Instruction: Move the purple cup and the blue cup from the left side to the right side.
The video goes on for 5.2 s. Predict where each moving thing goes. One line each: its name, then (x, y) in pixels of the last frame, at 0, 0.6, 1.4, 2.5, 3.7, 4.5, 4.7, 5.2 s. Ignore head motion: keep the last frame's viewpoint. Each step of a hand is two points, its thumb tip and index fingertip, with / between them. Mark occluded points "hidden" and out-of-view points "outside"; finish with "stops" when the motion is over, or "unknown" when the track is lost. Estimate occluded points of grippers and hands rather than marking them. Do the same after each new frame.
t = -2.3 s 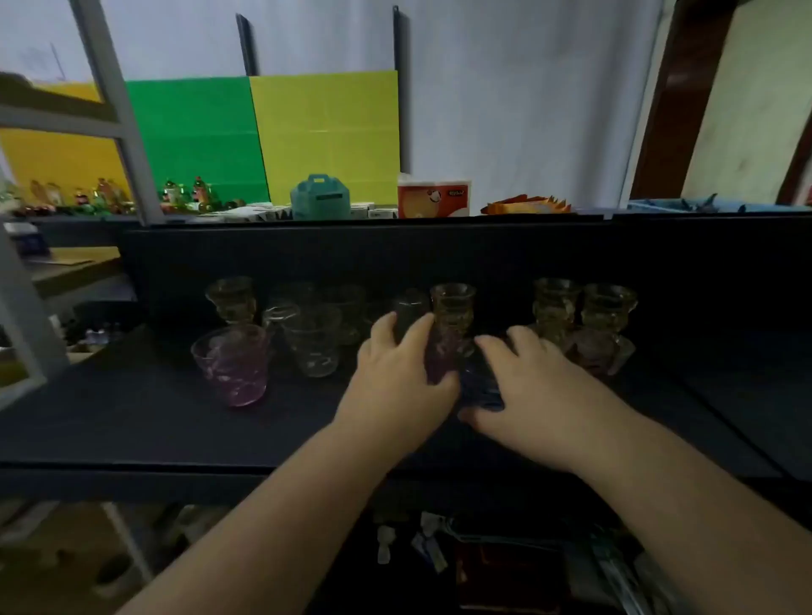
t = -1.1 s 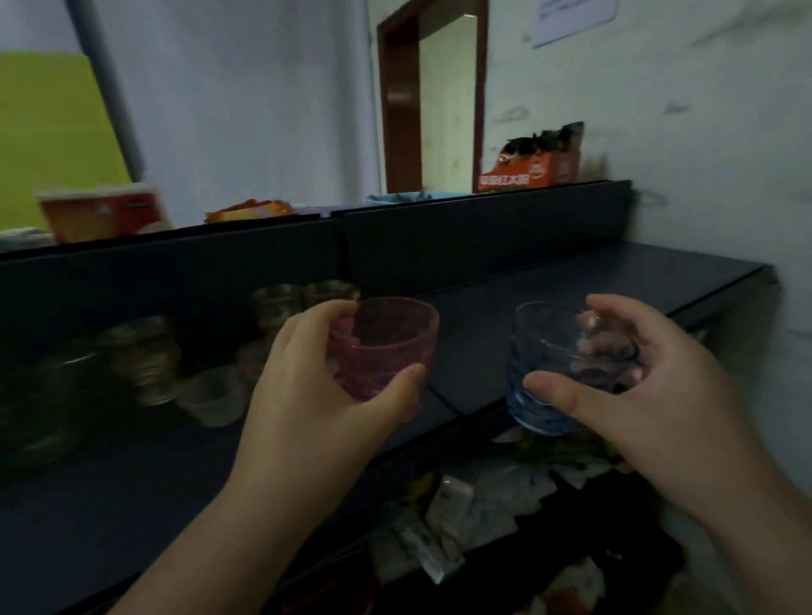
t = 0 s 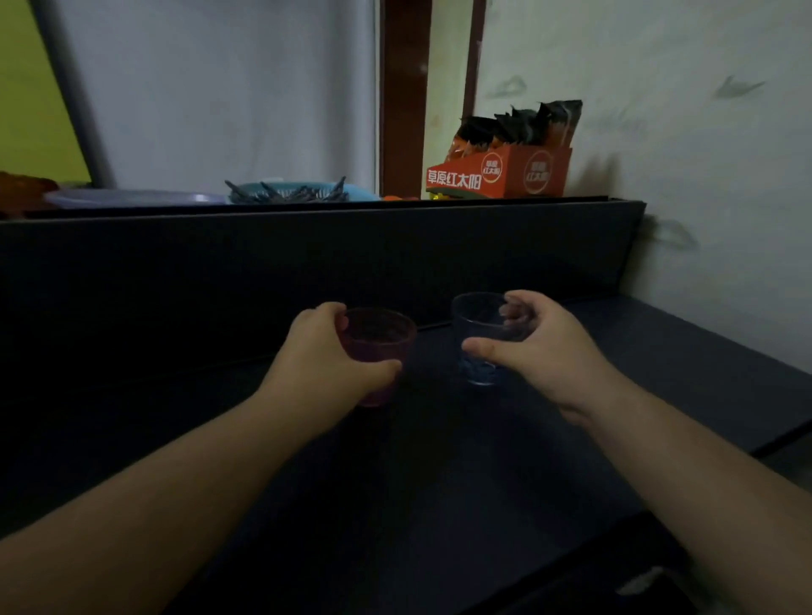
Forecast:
purple glass cup: (377, 351) (425, 323) stops
blue glass cup: (487, 336) (497, 317) hidden hidden hidden (497, 314) stops
left hand: (400, 365)/(351, 305) (453, 339)/(372, 287) unknown
right hand: (463, 351)/(501, 292) (483, 332)/(497, 279) outside/(280, 555) unknown

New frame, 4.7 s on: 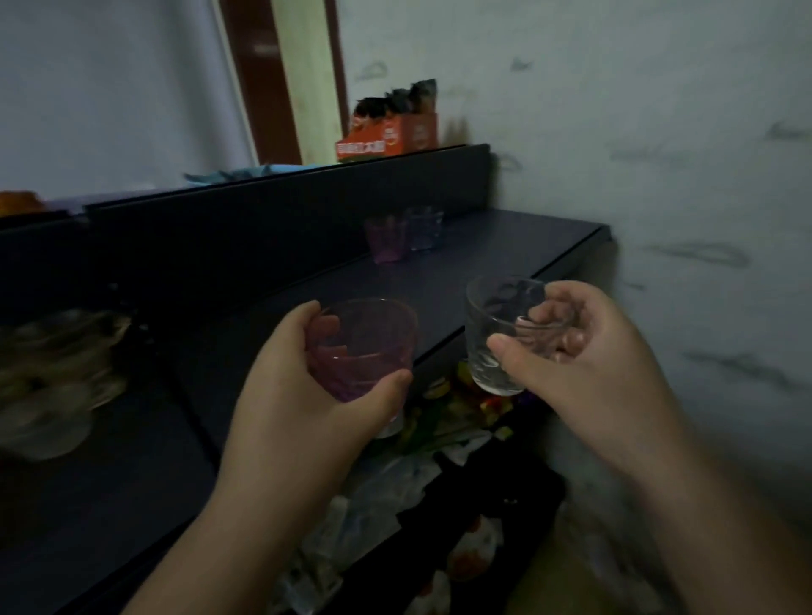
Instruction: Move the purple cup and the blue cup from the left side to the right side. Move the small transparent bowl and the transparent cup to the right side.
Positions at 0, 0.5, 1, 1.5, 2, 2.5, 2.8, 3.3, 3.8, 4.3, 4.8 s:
purple glass cup: (363, 360) (493, 248) (418, 248) stops
clear glass cup: (513, 335) (563, 233) (465, 228) (450, 236) stops
left hand: (410, 383)/(322, 288) (528, 255)/(464, 212) (446, 247)/(391, 220) (441, 248)/(383, 226) (411, 270)/(351, 242) outside unknown
right hand: (489, 344)/(531, 300) (563, 227)/(578, 205) (466, 228)/(470, 205) (453, 234)/(445, 214) (443, 234)/(425, 204) (187, 472)/(126, 410) outside outside unknown

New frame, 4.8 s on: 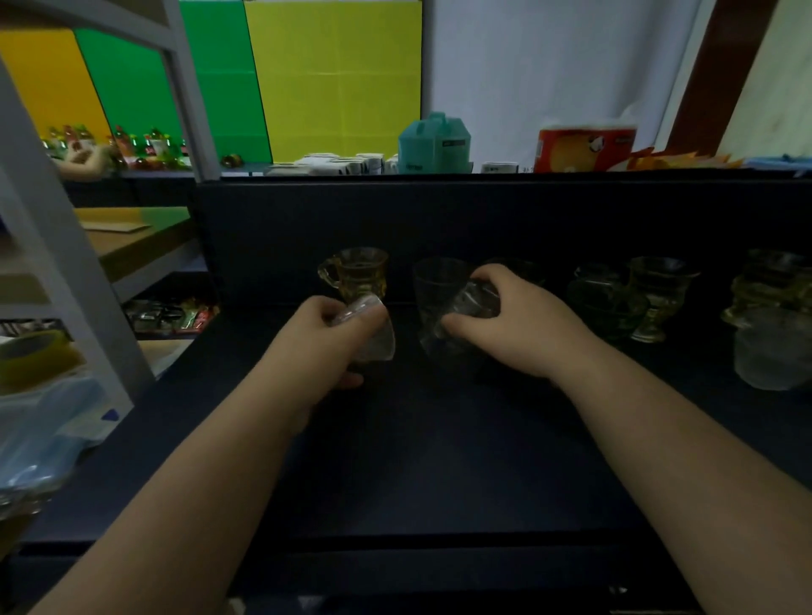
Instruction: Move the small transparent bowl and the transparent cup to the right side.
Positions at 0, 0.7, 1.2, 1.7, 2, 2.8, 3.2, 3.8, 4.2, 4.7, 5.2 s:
small ribbed transparent bowl: (368, 330) (571, 357) outside outside outside outside outside outside outside outside hidden
clear glass cup: (462, 325) (736, 325) outside outside outside outside outside outside outside outside hidden
left hand: (384, 300)/(359, 307) (602, 348)/(537, 315) outside outside outside outside outside outside outside outside outside
right hand: (439, 318)/(467, 273) outside/(719, 320) outside unknown

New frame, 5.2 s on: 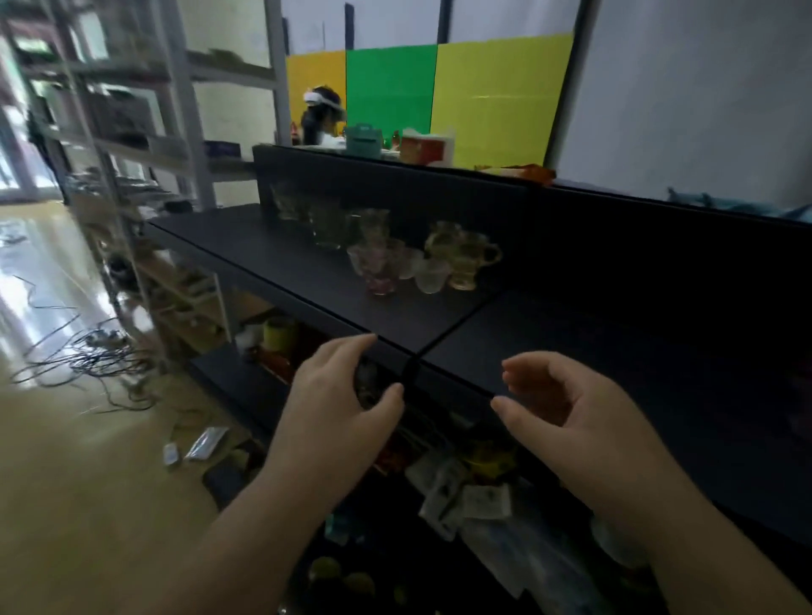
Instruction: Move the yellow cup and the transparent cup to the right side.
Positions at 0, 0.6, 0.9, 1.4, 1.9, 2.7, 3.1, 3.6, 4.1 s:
yellow footed cup with handle: (285, 200) (285, 200) (285, 200) (285, 200) (285, 200) (279, 199) (248, 187) (236, 191) (270, 237)
clear glass cup: (308, 210) (308, 210) (308, 210) (308, 210) (308, 210) (309, 209) (296, 201) (250, 196) (286, 287)
left hand: (401, 383)/(379, 325) (223, 281)/(216, 244) (204, 246)/(204, 217) (236, 209)/(243, 185) (274, 197)/(273, 170) (275, 199)/(282, 179) (249, 189)/(248, 168) (222, 193)/(245, 165) (240, 239)/(290, 200)
right hand: (493, 406)/(497, 371) (274, 271)/(282, 251) (244, 248)/(252, 234) (243, 213)/(255, 200) (267, 193)/(285, 181) (284, 201)/(317, 185) (266, 190)/(304, 182) (206, 176)/(245, 175) (216, 252)/(283, 255)

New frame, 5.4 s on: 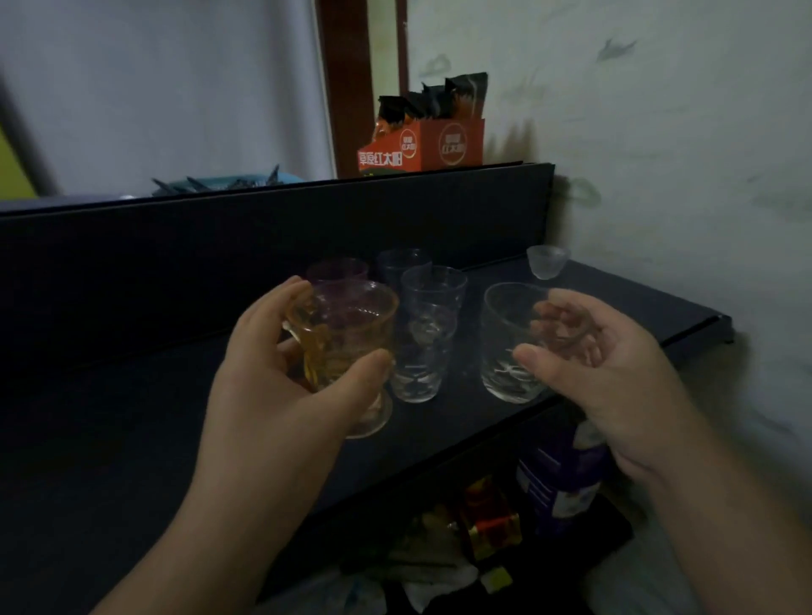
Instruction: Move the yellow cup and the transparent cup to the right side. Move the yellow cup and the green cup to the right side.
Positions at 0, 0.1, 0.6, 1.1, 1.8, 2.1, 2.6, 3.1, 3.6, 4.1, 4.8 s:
yellow footed cup with handle: (344, 353) (364, 332) (347, 335) (311, 337) (117, 335) (130, 336) stops
clear glass cup: (521, 342) (518, 329) (490, 330) (473, 331) stops
left hand: (390, 377)/(324, 276) (409, 347)/(334, 259) (384, 333)/(305, 263) (349, 335)/(275, 273) (145, 329)/(79, 294) (152, 329)/(88, 300) (94, 348)/outside unknown
right hand: (526, 358)/(539, 290) (523, 344)/(533, 285) (484, 349)/(506, 301) (490, 305)/(494, 242) (160, 312)/(169, 237) (148, 348)/(166, 282) (177, 391)/(182, 317) outside unknown

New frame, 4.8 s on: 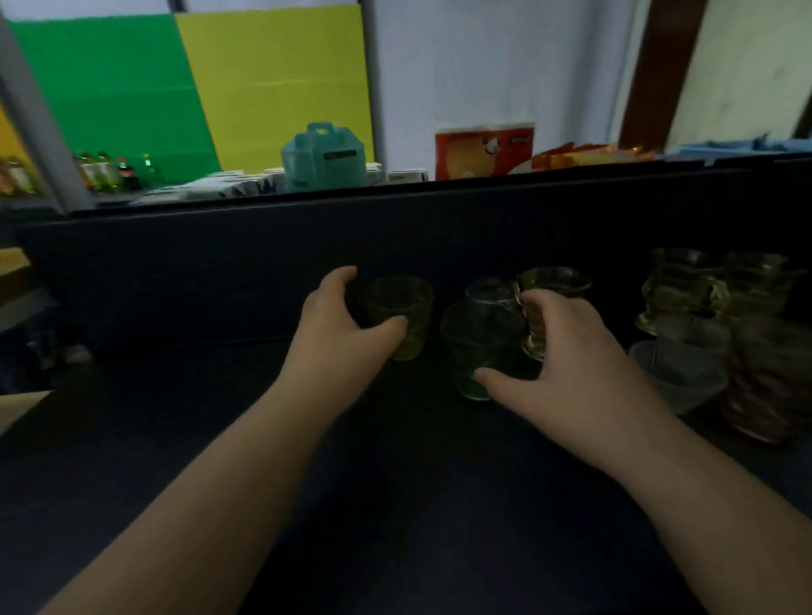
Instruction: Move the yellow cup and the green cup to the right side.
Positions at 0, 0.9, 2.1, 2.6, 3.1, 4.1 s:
yellow dimpled glass cup: (398, 316) (408, 322) outside outside outside outside
green dimpled glass cup: (483, 350) (524, 360) hidden outside outside outside
left hand: (407, 317)/(358, 256) (442, 345)/(397, 298) unknown
right hand: (466, 376)/(501, 297) (494, 370)/(530, 318) unknown

